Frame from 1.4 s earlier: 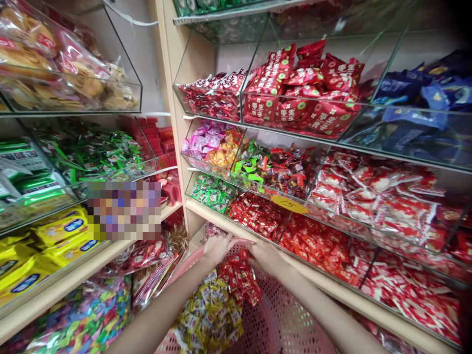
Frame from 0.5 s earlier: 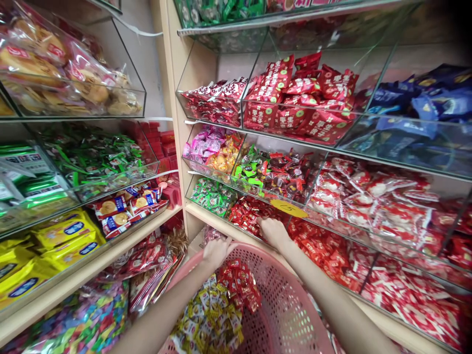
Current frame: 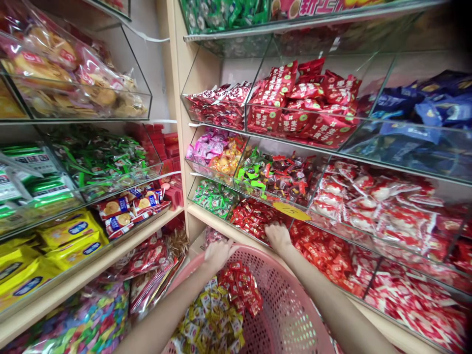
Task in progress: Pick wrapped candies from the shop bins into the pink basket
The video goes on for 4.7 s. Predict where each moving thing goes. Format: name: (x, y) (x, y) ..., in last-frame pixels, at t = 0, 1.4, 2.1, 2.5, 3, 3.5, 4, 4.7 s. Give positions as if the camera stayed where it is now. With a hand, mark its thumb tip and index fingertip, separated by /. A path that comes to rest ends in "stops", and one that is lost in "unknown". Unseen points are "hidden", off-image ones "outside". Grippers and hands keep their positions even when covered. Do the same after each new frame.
red wrapped candy: hidden hidden hidden hidden (249, 251) (240, 272) hidden hidden
right hand: (270, 231)/(268, 231) (241, 269)/(241, 260) (262, 227)/(264, 229) (259, 227)/(264, 226) (246, 251)/(251, 251) (242, 288)/(242, 280) (240, 276)/(240, 271) (255, 231)/(256, 229)

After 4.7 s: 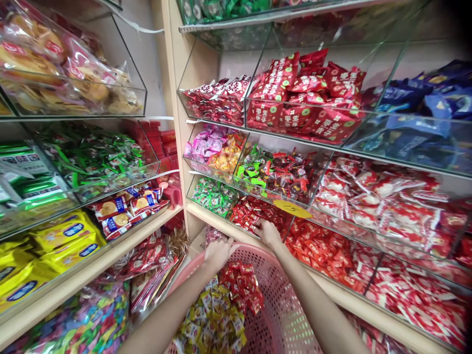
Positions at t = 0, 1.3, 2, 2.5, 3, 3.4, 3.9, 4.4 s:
red wrapped candy: hidden (258, 222) (243, 262) hidden hidden hidden hidden hidden
red wrapped candy: hidden hidden hidden hidden hidden hidden (262, 229) (257, 264)
left hand: (239, 246)/(231, 244) (234, 245)/(227, 253) (235, 247)/(230, 250) (233, 245)/(224, 253) stops
right hand: (255, 230)/(256, 227) (256, 224)/(257, 223) (245, 265)/(240, 258) (261, 228)/(260, 226) unknown

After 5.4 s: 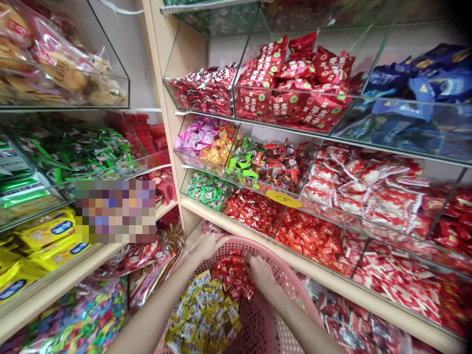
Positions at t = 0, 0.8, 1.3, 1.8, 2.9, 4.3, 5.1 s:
right hand: (252, 267)/(248, 264) (253, 230)/(252, 233) (264, 218)/(261, 217) (266, 215)/(263, 212) (257, 236)/(251, 236) (253, 219)/(252, 216) (252, 221)/(253, 217)

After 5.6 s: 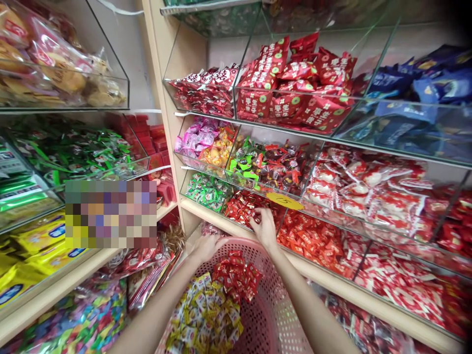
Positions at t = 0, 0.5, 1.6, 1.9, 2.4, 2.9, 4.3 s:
red wrapped candy: (256, 216) (249, 264) hidden hidden hidden hidden hidden
red wrapped candy: hidden hidden hidden hidden (256, 223) (242, 247) hidden
right hand: (253, 216)/(254, 210) (253, 272)/(246, 263) (256, 221)/(256, 217) (258, 223)/(258, 218) (258, 222)/(258, 219) (245, 252)/(243, 245) (248, 236)/(248, 230)

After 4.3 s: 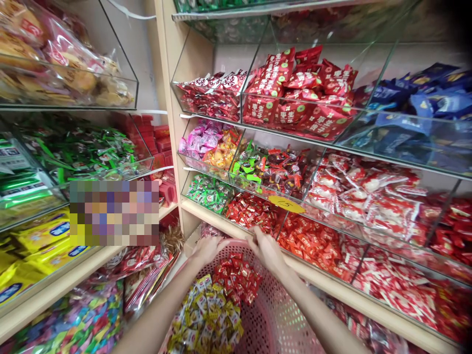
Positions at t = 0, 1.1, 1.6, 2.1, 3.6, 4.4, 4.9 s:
red wrapped candy: hidden hidden (262, 218) (245, 258) hidden hidden hidden
right hand: (250, 238)/(249, 232) (259, 226)/(260, 224) (264, 224)/(262, 220) (247, 263)/(245, 259) (256, 223)/(251, 222) (260, 228)/(252, 228) (257, 229)/(252, 229)

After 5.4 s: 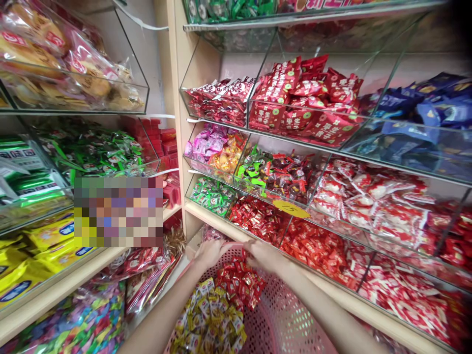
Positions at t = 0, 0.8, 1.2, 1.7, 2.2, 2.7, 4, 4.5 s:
red wrapped candy: hidden hidden (256, 222) (250, 232) (231, 289) hidden hidden hidden
red wrapped candy: hidden hidden hidden hidden hidden hidden (251, 221) (235, 283)
right hand: (251, 256)/(246, 253) (249, 233)/(250, 234) (255, 226)/(260, 222) (247, 238)/(252, 235) (233, 291)/(234, 284) (240, 239)/(245, 240) (246, 223)/(250, 224) (237, 289)/(237, 281)

